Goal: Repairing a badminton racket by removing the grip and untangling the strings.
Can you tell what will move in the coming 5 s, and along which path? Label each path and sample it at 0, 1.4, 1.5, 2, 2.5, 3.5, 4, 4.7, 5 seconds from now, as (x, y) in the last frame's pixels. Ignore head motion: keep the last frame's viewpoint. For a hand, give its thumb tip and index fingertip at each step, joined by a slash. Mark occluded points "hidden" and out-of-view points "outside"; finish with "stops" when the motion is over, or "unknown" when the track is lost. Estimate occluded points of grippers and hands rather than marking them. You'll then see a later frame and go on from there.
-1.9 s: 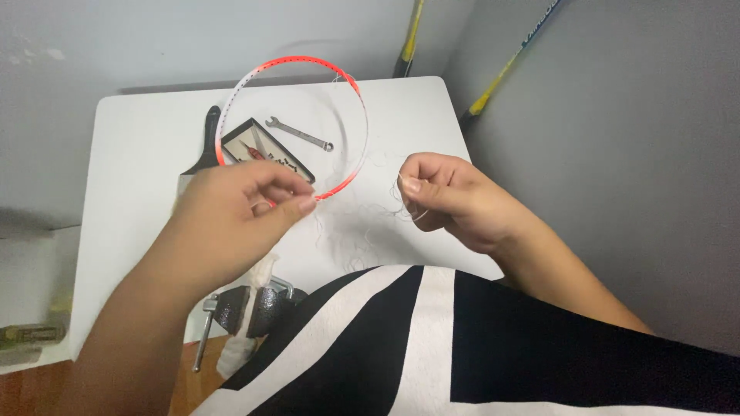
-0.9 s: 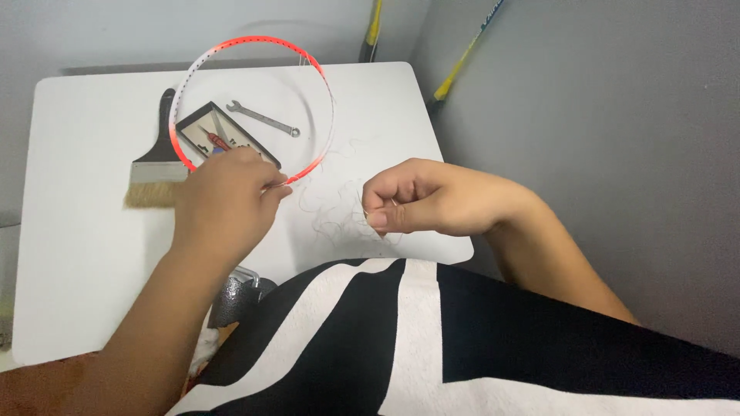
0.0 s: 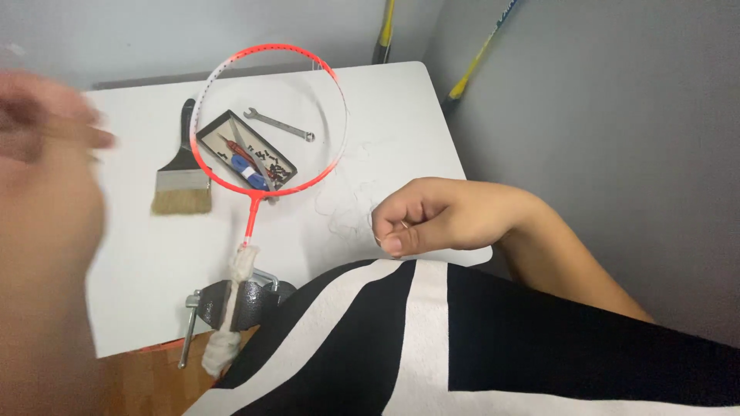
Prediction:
tangle of white racket string: (377, 231) (414, 185) (391, 201) (383, 189) (357, 139) (336, 100) (342, 84) (342, 80) (363, 69)
left hand: (99, 111)/(90, 117) (360, 183)/(371, 207) (320, 137)/(360, 159) (363, 164)/(363, 180) (382, 199)/(367, 212) (381, 167)/(372, 180) (320, 75)/(322, 97) (299, 83)/(298, 105) (320, 84)/(322, 117)
right hand: (387, 250)/(405, 258) (434, 127)/(432, 157) (412, 170)/(419, 189) (378, 165)/(360, 188) (334, 89)/(339, 109) (338, 55)/(354, 64) (341, 47)/(341, 55) (341, 53)/(341, 60) (374, 48)/(380, 55)

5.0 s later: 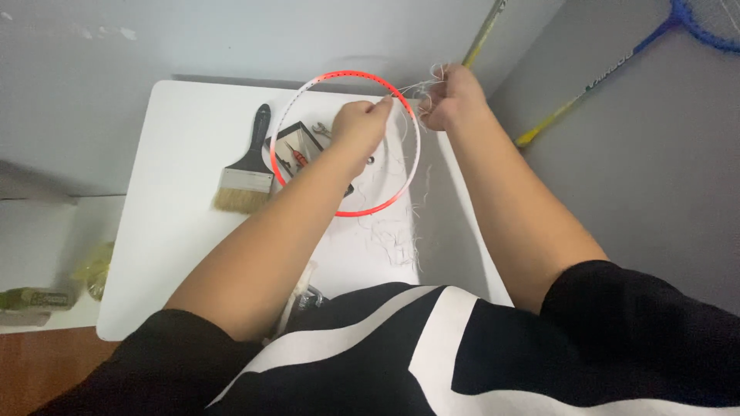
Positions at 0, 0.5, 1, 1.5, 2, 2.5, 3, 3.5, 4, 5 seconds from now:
orange and white badminton racket: (338, 206) (338, 206) (338, 206) (338, 206) (338, 206) (338, 206) (338, 206) (338, 206) (321, 196) (317, 200)
tangle of white racket string: (428, 90) (447, 92) (544, 68) (541, 133) (538, 106) (440, 192) (418, 80) (416, 83) (374, 85) (356, 89)
left hand: (388, 98)/(382, 130) (385, 104)/(382, 119) (376, 108)/(371, 127) (473, 93)/(473, 112) (519, 223)/(513, 218) (438, 264)/(413, 259) (458, 262)/(450, 238) (333, 186)/(332, 167) (342, 199)/(271, 148) (336, 205)/(273, 153)
right hand: (438, 70)/(444, 78) (469, 59)/(468, 67) (590, 36)/(593, 79) (614, 137)/(629, 181) (577, 91)/(566, 93) (456, 246)/(460, 255) (422, 123)/(413, 107) (422, 104)/(449, 81) (408, 96)/(411, 76) (366, 101)/(370, 92)

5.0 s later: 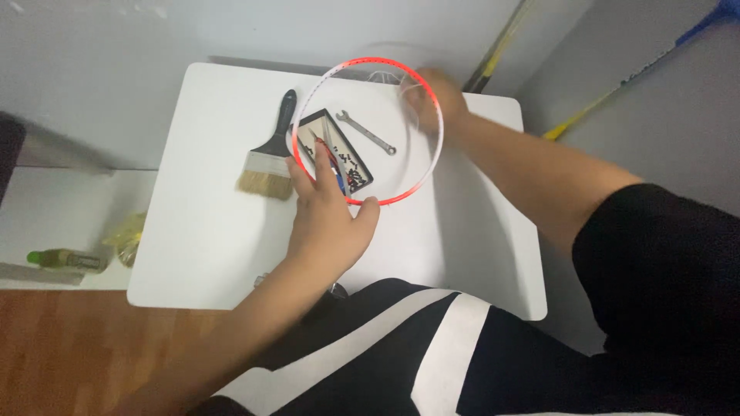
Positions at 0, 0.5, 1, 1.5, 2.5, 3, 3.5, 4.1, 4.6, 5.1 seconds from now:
orange and white badminton racket: (353, 196) (345, 197) (348, 199) (387, 203) (427, 267) (402, 270) (428, 289) (405, 316) (327, 336) (290, 247)
left hand: (370, 202)/(311, 145) (369, 200)/(310, 141) (374, 200)/(294, 150) (400, 209)/(357, 139) (431, 281)/(427, 241) (292, 273)/(271, 281) (338, 236)/(313, 252) (352, 213)/(317, 231) (336, 227)/(316, 231) (249, 210)/(257, 206)
right hand: (405, 94)/(409, 85) (405, 101)/(413, 72) (443, 103)/(453, 82) (511, 136)/(494, 128) (392, 155)/(393, 156) (373, 204)/(394, 210) (434, 239)/(452, 254) (434, 295)/(451, 303) (345, 245)/(344, 232) (259, 182)/(275, 195)

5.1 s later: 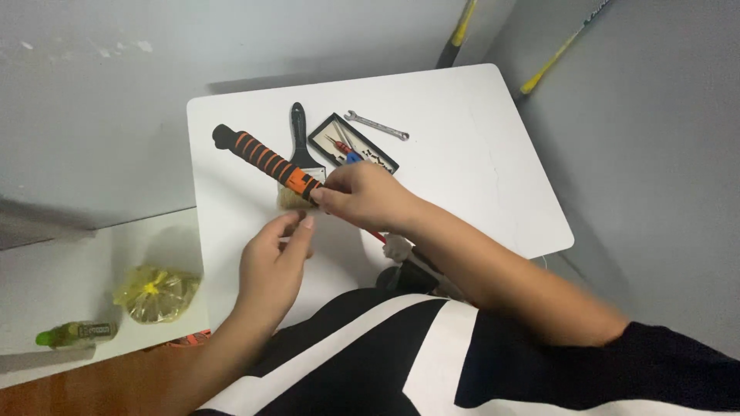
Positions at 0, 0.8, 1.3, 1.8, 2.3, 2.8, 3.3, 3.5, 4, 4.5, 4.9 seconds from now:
orange and white badminton racket: (387, 243) (351, 213) (356, 208) (350, 209) (346, 209) (349, 209) (359, 196) (360, 192) (356, 205) stops
black-handled paintbrush: (301, 156) (301, 156) (301, 156) (301, 156) (301, 156) (300, 141) (289, 145) (290, 143) (316, 138) stops
left hand: (309, 223)/(307, 219) (306, 198)/(323, 202) (304, 196)/(320, 204) (292, 191)/(324, 193) (285, 196)/(309, 218) (313, 202)/(293, 180) (330, 225)/(302, 186) (331, 224)/(308, 175) (332, 219)/(312, 174) (325, 218)/(313, 182) (331, 222)/(317, 182)
right hand: (314, 194)/(325, 204) (299, 178)/(308, 210) (314, 189)/(324, 201) (291, 182)/(301, 185) (285, 178)/(307, 206) (280, 172)/(303, 188) (312, 155)/(329, 168) (307, 159)/(324, 178) (294, 163)/(313, 184) (292, 161)/(310, 198) (292, 163)/(307, 185)

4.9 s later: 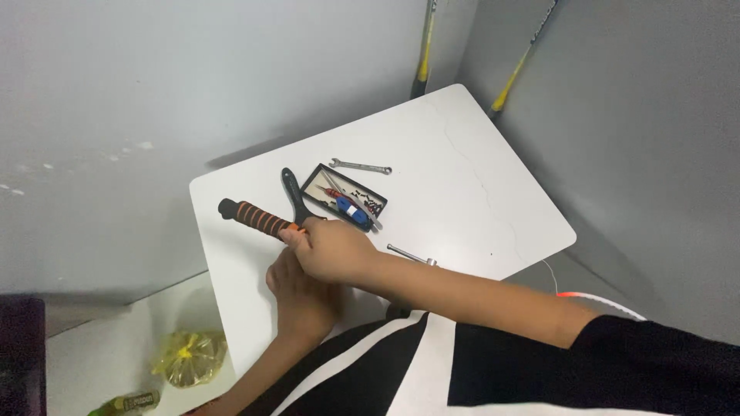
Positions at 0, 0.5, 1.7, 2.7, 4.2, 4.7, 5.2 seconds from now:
orange and white badminton racket: (347, 254) (346, 256) (355, 263) (348, 251) (322, 238) (315, 243) (320, 248)
left hand: (334, 273)/(313, 239) (325, 272)/(311, 244) (298, 244)/(325, 249) (279, 228)/(304, 246) (262, 228)/(292, 229) (248, 216)/(278, 227) (262, 229)/(291, 228)
right hand: (283, 231)/(304, 244) (279, 232)/(306, 253) (308, 237)/(308, 241) (281, 219)/(311, 237) (269, 217)/(290, 232) (253, 224)/(274, 231) (268, 232)/(298, 241)

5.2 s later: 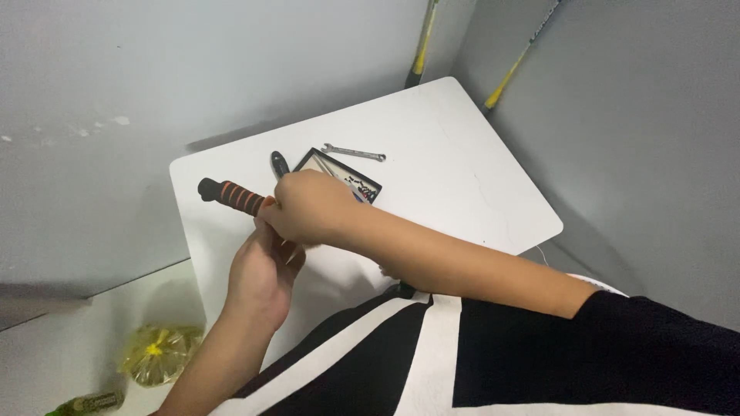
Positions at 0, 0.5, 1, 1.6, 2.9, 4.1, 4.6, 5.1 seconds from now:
orange and white badminton racket: (318, 235) (308, 228) (298, 225) (292, 222) (284, 247) (361, 241) (371, 239) (375, 240)
left hand: (258, 214)/(288, 214) (246, 216)/(274, 216) (237, 215)/(259, 216) (233, 206)/(255, 210) (229, 234)/(259, 248) (250, 193)/(309, 170) (244, 189)/(324, 160) (236, 188)/(331, 169)
right hand: (265, 215)/(296, 227) (254, 221)/(267, 226) (242, 221)/(249, 222) (235, 202)/(253, 213) (224, 232)/(243, 248) (251, 181)/(285, 202) (257, 159)/(288, 191) (253, 157)/(270, 192)

